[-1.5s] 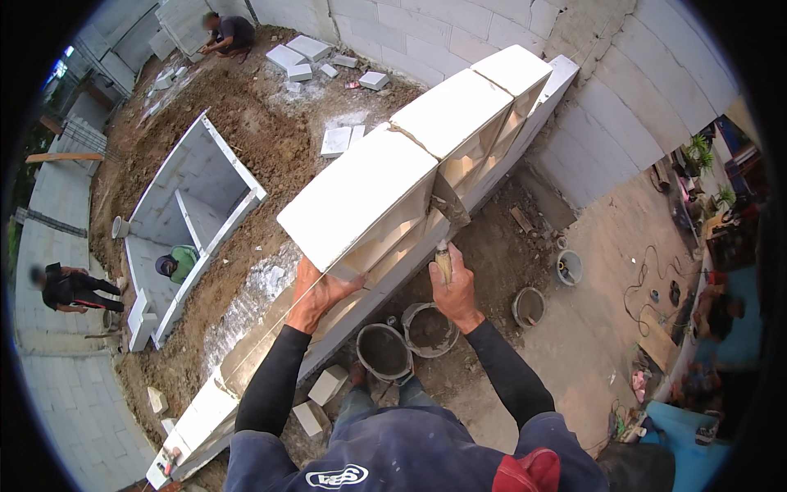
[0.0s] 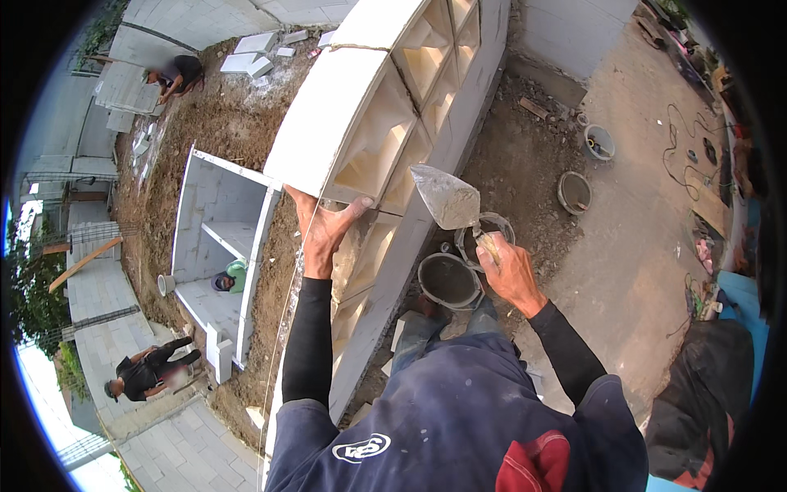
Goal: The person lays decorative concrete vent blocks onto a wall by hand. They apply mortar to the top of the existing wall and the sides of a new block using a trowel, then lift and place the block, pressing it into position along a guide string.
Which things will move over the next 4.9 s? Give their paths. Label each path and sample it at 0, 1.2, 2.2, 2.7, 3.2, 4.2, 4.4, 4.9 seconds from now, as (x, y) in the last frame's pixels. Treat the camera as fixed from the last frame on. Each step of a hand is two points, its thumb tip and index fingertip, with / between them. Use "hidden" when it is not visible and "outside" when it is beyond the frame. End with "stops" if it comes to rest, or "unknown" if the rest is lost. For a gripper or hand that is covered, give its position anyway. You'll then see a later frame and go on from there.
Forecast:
white decorative vent block: (344, 133) (331, 150) (351, 134) (339, 158) (330, 159) (337, 160) stops
metal trowel with wooden handle: (455, 209) (416, 209) (402, 229) (384, 267) (406, 244) (384, 261) (392, 257) (377, 253)
left hand: (364, 201)/(288, 159) (313, 195)/(255, 176) (338, 173)/(243, 147) (371, 174)/(288, 129) (367, 168)/(278, 127) (368, 176)/(295, 144) (358, 167)/(282, 128) (357, 171)/(283, 131)
right hand: (478, 250)/(486, 236) (437, 253)/(448, 243) (418, 276)/(431, 268) (396, 316)/(408, 307) (405, 293)/(417, 286) (394, 309)/(406, 303) (398, 308)/(411, 301) (376, 295)/(384, 296)

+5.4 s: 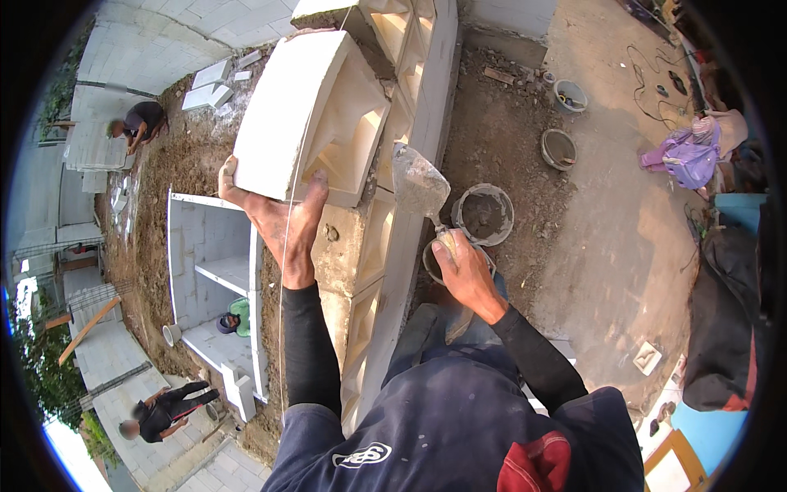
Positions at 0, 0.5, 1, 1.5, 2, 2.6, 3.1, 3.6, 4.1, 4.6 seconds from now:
white decorative vent block: (314, 121) (323, 121) (324, 154) (432, 263) (487, 341) (523, 343) (521, 286) (527, 282) (535, 284) (530, 272)
metal trowel with wooden handle: (424, 196) (488, 205) (527, 223) (524, 218) (556, 243) (563, 313) (545, 256) (538, 255) (522, 223) (548, 221)
left hand: (319, 173)/(238, 153) (323, 144)/(235, 104) (315, 178)/(243, 127) (428, 327)/(337, 237) (472, 382)/(464, 365) (520, 380)/(519, 363) (514, 319)/(517, 306) (521, 312)/(522, 300) (526, 312)/(528, 302) (527, 291)/(531, 280)
right hand: (437, 247)/(449, 240) (498, 245)/(499, 249) (534, 255)/(531, 261) (536, 249)/(536, 251) (573, 276)/(571, 275) (590, 308)/(591, 297) (563, 243)/(566, 241) (551, 237)/(558, 237) (539, 213)/(548, 222) (571, 233)/(571, 230)

